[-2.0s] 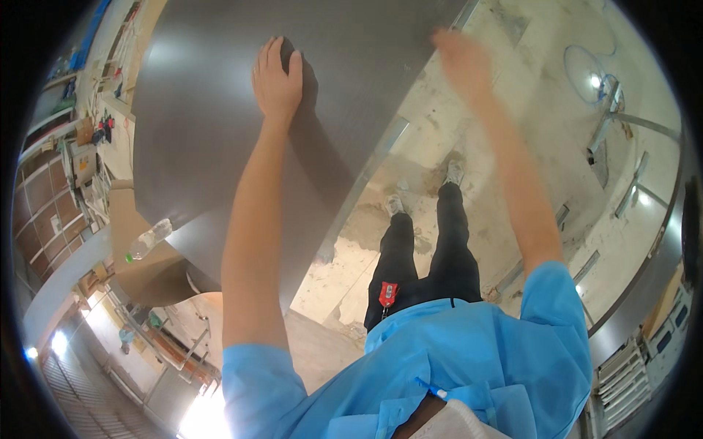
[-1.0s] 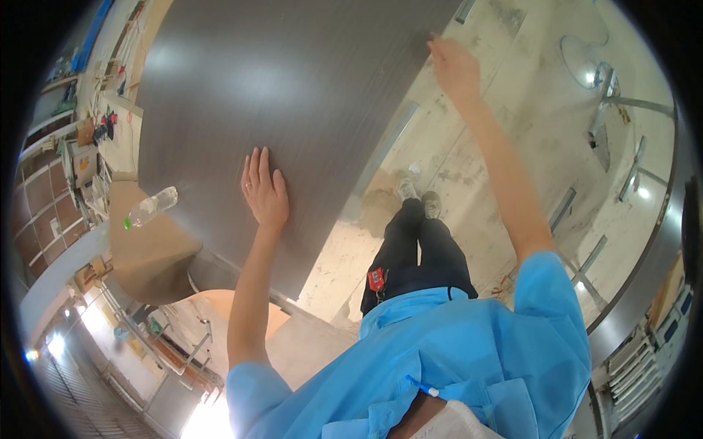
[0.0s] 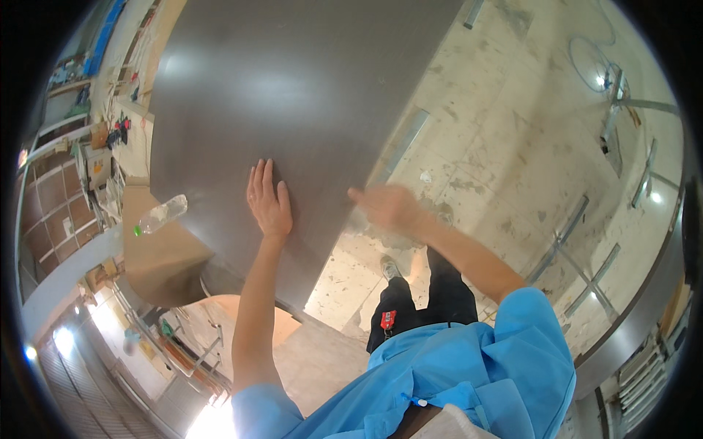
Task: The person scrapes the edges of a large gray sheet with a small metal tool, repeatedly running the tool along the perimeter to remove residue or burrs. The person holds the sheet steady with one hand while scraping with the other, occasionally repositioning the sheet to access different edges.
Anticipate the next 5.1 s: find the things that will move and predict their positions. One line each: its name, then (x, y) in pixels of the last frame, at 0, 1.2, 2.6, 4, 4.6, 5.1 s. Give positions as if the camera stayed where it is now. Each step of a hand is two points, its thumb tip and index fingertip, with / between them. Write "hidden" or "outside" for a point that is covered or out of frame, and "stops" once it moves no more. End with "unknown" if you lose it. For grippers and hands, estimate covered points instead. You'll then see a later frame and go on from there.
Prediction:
small metal scraper blade: (353, 194) (375, 172) (396, 121) (313, 277) (307, 298) (304, 301)
left hand: (282, 182)/(269, 160) (277, 202)/(266, 181) (260, 231)/(245, 212) (266, 220)/(250, 201) stops
right hand: (364, 207)/(350, 192) (373, 184)/(367, 169) (399, 140)/(393, 133) (322, 286)/(315, 277) (321, 298)/(313, 288) (318, 293)/(309, 289)

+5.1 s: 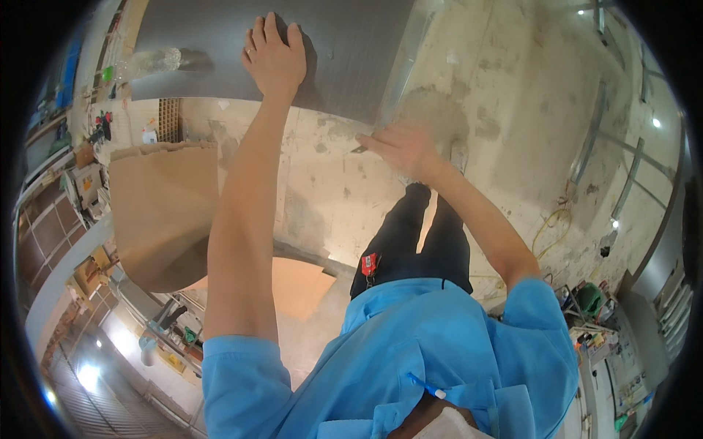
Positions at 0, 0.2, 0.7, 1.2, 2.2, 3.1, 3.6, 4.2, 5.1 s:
small metal scraper blade: (360, 149) (397, 52) (487, 198) (513, 200) outside (376, 73) (360, 164) (496, 103) outside
left hand: (297, 26)/(270, 14) (292, 27)/(268, 16) (395, 88)/(394, 57) (412, 8)/outside (328, 195)/(311, 173) (318, 213)/(309, 197) (307, 176)/(298, 160) (402, 0)/outside (379, 98)/(384, 71)
right hand: (383, 129)/(367, 123) (401, 71)/(388, 58) (484, 201)/(481, 203) (512, 197)/(505, 204) outside (383, 94)/(370, 73) (378, 169)/(359, 161) (495, 109)/(494, 105) outside

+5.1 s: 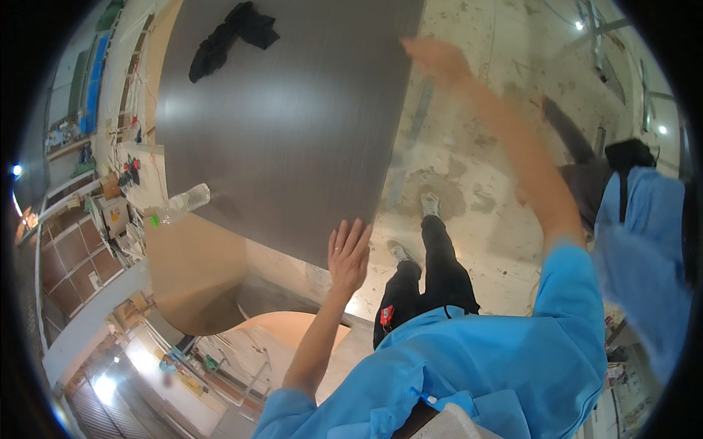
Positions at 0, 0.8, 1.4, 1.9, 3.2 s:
small metal scraper blade: (404, 42) (361, 261) (380, 254) (451, 28) (399, 122)
left hand: (366, 247)/(369, 225) (311, 229)/(304, 208) (358, 240)/(353, 218) (406, 102)/(408, 75) (384, 213)/(395, 188)
right hand: (410, 53)/(400, 39) (376, 262)/(362, 249) (390, 262)/(386, 252) (453, 36)/(456, 38) (418, 130)/(394, 112)

